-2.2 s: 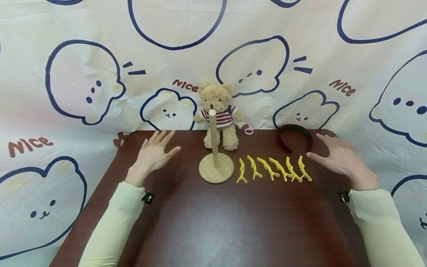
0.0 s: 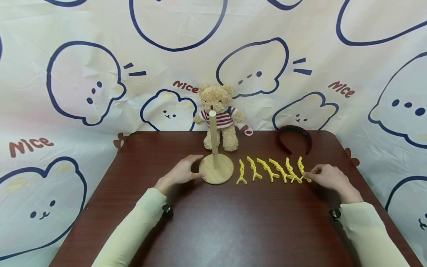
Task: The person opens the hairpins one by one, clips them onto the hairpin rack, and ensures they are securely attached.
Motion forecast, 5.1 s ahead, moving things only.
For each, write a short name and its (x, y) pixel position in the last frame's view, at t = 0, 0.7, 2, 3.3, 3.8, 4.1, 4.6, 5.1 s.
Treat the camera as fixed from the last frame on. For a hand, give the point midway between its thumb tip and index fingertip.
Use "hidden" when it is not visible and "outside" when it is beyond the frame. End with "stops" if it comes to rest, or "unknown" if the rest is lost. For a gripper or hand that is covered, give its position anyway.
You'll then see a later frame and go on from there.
yellow hair clip: (302, 170) (302, 170) (306, 162) (275, 159) (259, 161) (253, 163) (242, 167) (232, 167)
right hand: (303, 176) (300, 180) (310, 172) (283, 165) (267, 166) (261, 167) (252, 169) (241, 167)

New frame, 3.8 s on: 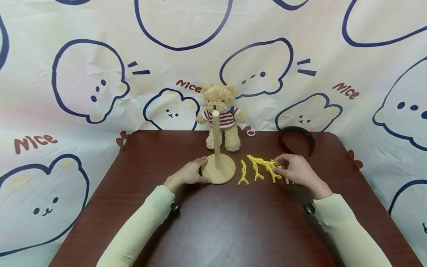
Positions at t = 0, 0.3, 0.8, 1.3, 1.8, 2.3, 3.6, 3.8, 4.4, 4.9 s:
yellow hair clip: (262, 162) (256, 163) (245, 168) (234, 168) (227, 167) (222, 165) stops
right hand: (269, 167) (263, 167) (254, 169) (243, 168) (234, 167) (229, 166) (228, 165) (228, 165) (233, 163) (246, 164)

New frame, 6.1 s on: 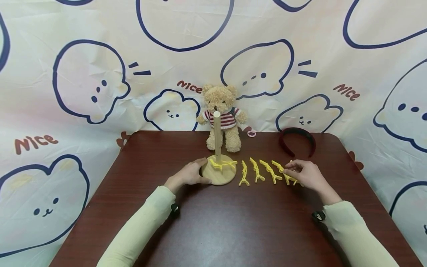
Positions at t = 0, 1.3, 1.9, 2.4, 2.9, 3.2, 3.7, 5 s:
yellow hair clip: hidden (293, 171) (294, 171) (296, 168) (292, 164) (284, 162) (268, 161) (240, 160)
right hand: (281, 170) (294, 181) (298, 184) (300, 177) (297, 170) (291, 168) (275, 166) (246, 164)

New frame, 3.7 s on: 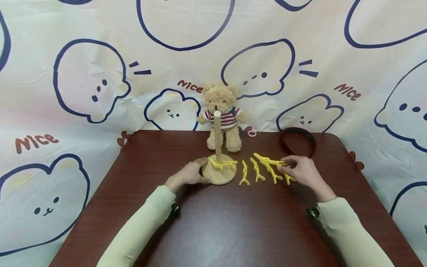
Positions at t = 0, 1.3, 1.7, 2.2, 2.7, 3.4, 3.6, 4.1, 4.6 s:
yellow hair clip: (268, 161) (241, 160) (230, 159) (224, 158) stops
right hand: (275, 165) (246, 164) (238, 163) (231, 161) (229, 160) (229, 159) (229, 159) (234, 160) (249, 163)

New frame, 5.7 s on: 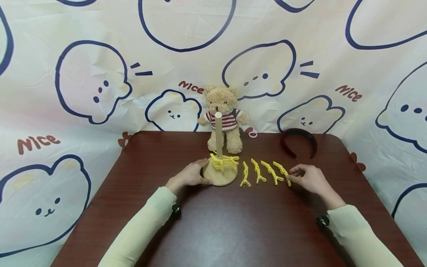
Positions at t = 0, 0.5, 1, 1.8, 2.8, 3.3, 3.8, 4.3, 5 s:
yellow hair clip: (284, 172) (284, 172) (285, 172) (287, 167) (261, 157) (250, 155) (240, 153) (232, 153) (226, 153)
right hand: (284, 175) (287, 181) (288, 183) (292, 172) (268, 163) (257, 161) (248, 161) (238, 159) (231, 158)

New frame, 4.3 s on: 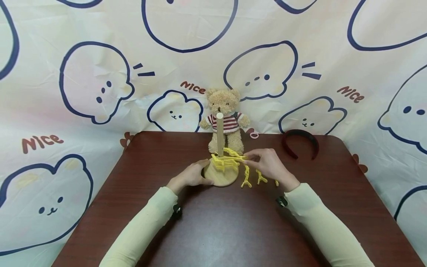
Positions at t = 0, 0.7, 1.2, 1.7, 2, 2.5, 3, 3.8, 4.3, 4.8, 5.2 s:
yellow hair clip: (234, 154) (227, 153) stops
yellow hair clip: (277, 183) (277, 183) (277, 183) (277, 183) (277, 183) (277, 183) (277, 183) (277, 183) (277, 183) (270, 173) (272, 173)
right hand: (239, 160) (233, 159) (231, 158) (231, 158) (231, 158) (233, 157) (245, 160) (267, 171) (274, 179) (274, 182) (276, 181)

